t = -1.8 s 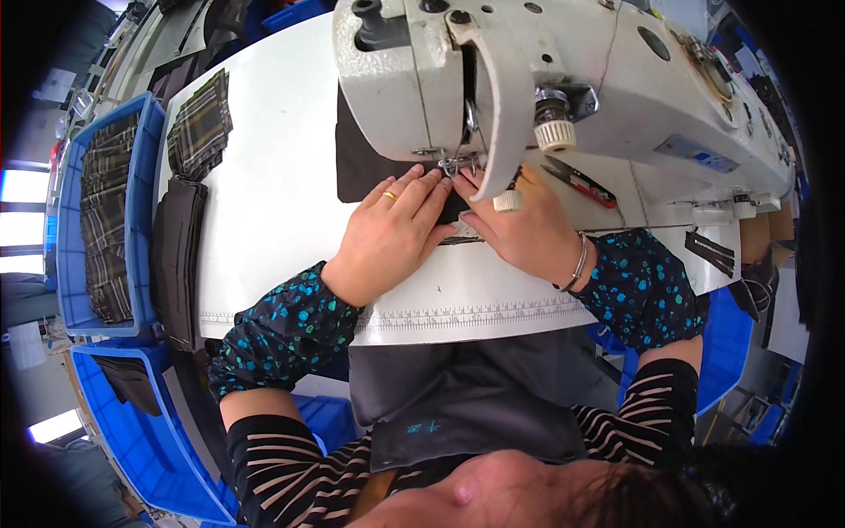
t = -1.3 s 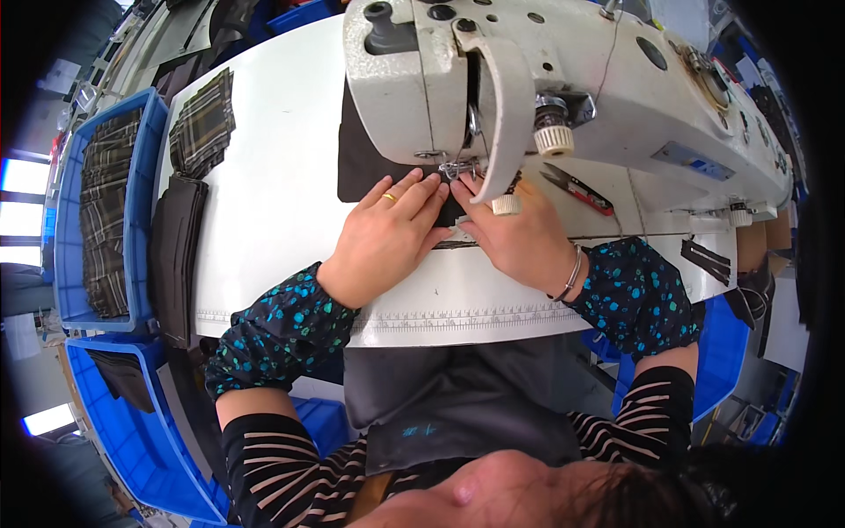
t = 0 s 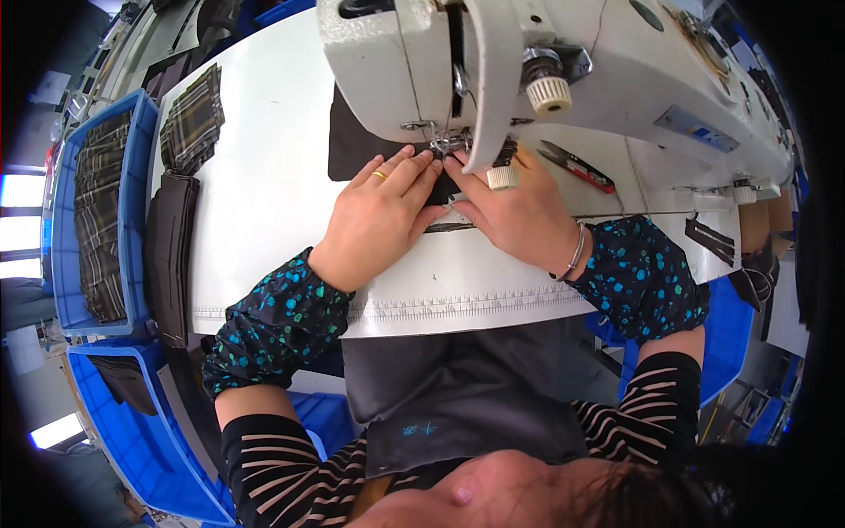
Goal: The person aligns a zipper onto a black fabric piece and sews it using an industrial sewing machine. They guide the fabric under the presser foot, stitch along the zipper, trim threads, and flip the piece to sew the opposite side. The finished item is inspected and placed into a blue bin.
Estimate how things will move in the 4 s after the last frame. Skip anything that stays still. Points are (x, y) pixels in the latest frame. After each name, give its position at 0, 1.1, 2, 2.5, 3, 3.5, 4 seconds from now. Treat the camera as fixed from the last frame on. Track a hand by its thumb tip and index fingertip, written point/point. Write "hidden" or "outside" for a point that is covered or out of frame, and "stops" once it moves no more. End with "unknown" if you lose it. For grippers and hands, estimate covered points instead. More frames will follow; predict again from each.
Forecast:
black fabric piece with zipper: (385, 149) (396, 164) (523, 158) (523, 157) (528, 155) (541, 158) (540, 157)
red and black thread snips: (580, 168) (585, 156) (640, 188) stops
left hand: (436, 209)/(436, 161) (492, 223)/(482, 171) (474, 239)/(463, 199) (467, 201)/(481, 173) (457, 181)/(473, 149) (460, 184)/(487, 154) (470, 195)/(492, 160)
right hand: (460, 208)/(463, 183) (591, 196)/(583, 164) unknown

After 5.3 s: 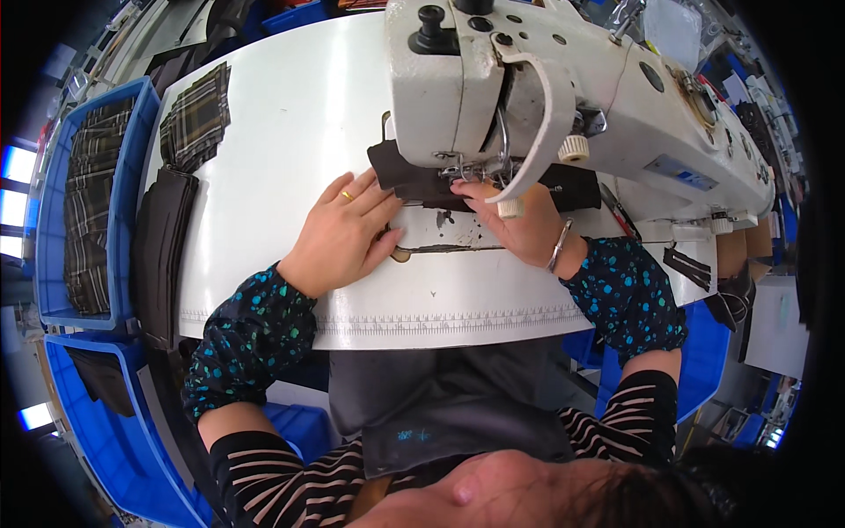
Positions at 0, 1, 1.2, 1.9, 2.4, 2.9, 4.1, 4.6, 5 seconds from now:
black fabric piece with zipper: (482, 182) (454, 180) (459, 186) (476, 192) (482, 186) stops
left hand: (395, 228)/(393, 210) (387, 147)/(400, 122) (382, 181)/(386, 163) (411, 225)/(429, 201) (423, 223)/(447, 187) (423, 227)/(450, 195) (434, 213)/(450, 187) (431, 217)/(453, 188) (429, 222)/(451, 191)
right hand: (475, 218)/(452, 188) (490, 214)/(472, 193) (486, 208)/(474, 190) (529, 211)/(519, 194) (714, 190)/(712, 183) (779, 180)/(774, 174) (786, 192)/(780, 191) (784, 204)/(777, 199) (779, 209)/(771, 197)

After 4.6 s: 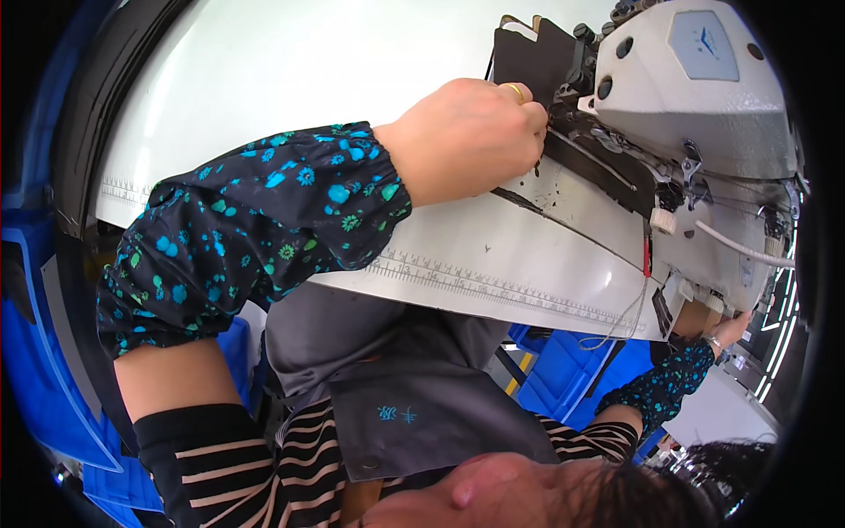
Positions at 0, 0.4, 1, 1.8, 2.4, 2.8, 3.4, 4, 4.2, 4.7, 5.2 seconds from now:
black fabric piece with zipper: (574, 145) (571, 145) (561, 140) (598, 152) (600, 156) (602, 158) (607, 159) (603, 188) (532, 228) (534, 213) (569, 204)
left hand: (491, 144)/(529, 126) (486, 148)/(525, 128) (475, 136)/(514, 120) (479, 110)/(500, 103) (488, 136)/(509, 124) (494, 135)/(513, 121) (501, 132)/(519, 114) (495, 133)/(509, 109) (481, 144)/(510, 117) (438, 152)/(475, 119) (479, 254)/(504, 243)
right hand: (750, 310)/(745, 302) (744, 310)/(741, 297) (595, 202)/(599, 186) (550, 166)/(547, 136) (544, 169)/(542, 141) (545, 165)/(543, 139) (546, 167)/(544, 139) (544, 199)/(556, 178) (520, 226)/(542, 183) (452, 301)/(469, 251) (560, 258)/(522, 234)

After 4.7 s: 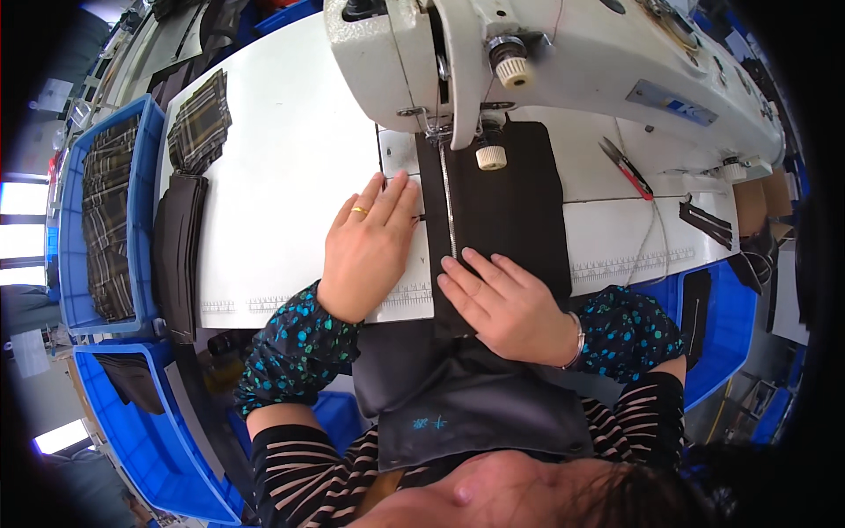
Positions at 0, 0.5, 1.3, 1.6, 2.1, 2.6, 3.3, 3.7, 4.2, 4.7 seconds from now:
black fabric piece with zipper: (495, 222) (492, 204) (484, 210) (501, 217) (504, 225) (501, 223) (502, 226) (497, 225) stops
left hand: (402, 218)/(409, 183) (451, 277)/(453, 262) (442, 288)/(438, 275) (443, 288)/(443, 278) (440, 303)/(451, 289) (447, 312)/(454, 284) (444, 327)/(449, 310) (423, 320)/(426, 312) (444, 288)/(446, 225) (447, 291)/(447, 227)
right hand: (466, 320)/(449, 277) (492, 252)/(476, 246) (498, 278)/(478, 236) (594, 227)/(567, 206) (536, 293)/(514, 265) (544, 300)/(521, 271) (578, 324)/(581, 315) (476, 316)/(463, 274) (474, 259)/(463, 217) (459, 190)/(442, 144)

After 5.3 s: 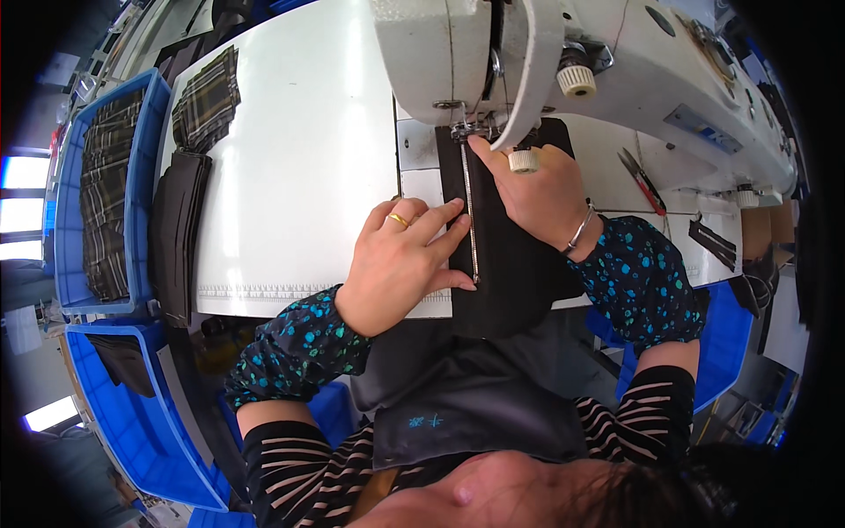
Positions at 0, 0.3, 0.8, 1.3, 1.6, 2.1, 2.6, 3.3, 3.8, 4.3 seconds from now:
black fabric piece with zipper: (512, 224) (513, 222) (510, 197) (510, 192) (508, 188) (498, 180) (492, 177) (493, 174) (495, 178) (489, 171)
left hand: (461, 285)/(463, 221) (461, 289)/(466, 223) (459, 238)/(460, 172) (460, 224)/(457, 169) (458, 242)/(463, 197) (460, 197)/(458, 159) (463, 210)/(460, 171) (462, 202)/(453, 173) (464, 214)/(462, 177) (461, 192)/(461, 162)
right hand: (498, 172)/(472, 142) (491, 307)/(489, 238) (493, 260)/(486, 191) (490, 245)/(485, 188) (487, 257)/(483, 206) (488, 214)/(484, 174) (489, 212)/(479, 166) (490, 207)/(476, 160) (487, 224)/(478, 172) (484, 212)/(477, 158)

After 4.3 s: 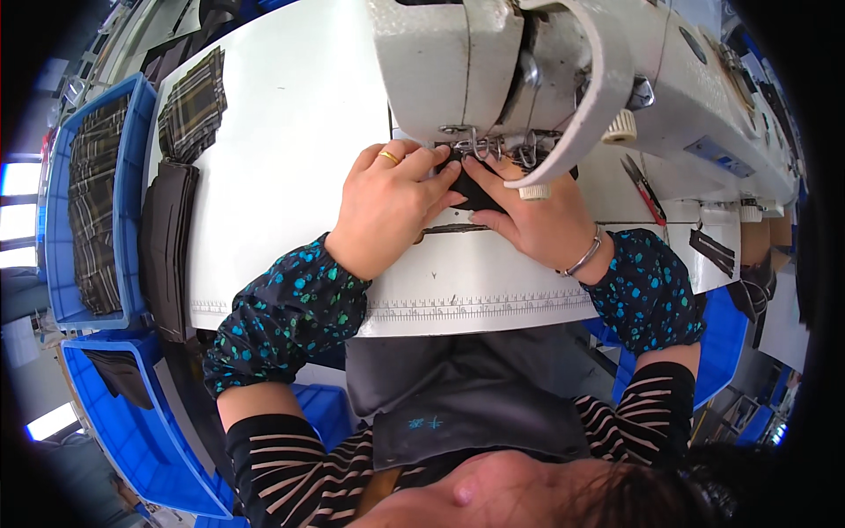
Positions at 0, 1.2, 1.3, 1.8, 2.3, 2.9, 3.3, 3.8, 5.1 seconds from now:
black fabric piece with zipper: (482, 178) (481, 179) (483, 179) (517, 203) (519, 207) (515, 202) (515, 200) (515, 193) (531, 193)
left hand: (452, 200)/(453, 168) (449, 193)/(448, 163) (448, 194)/(447, 163) (452, 208)/(446, 169) (454, 227)/(451, 175) (453, 223)/(447, 168) (456, 217)/(446, 164) (455, 211)/(443, 160) (444, 202)/(440, 157)
right hand: (477, 220)/(469, 165) (473, 220)/(472, 172) (481, 211)/(483, 173) (493, 243)/(491, 201) (481, 233)/(490, 189) (479, 227)/(481, 181) (479, 223)/(485, 180) (479, 218)/(481, 174) unknown

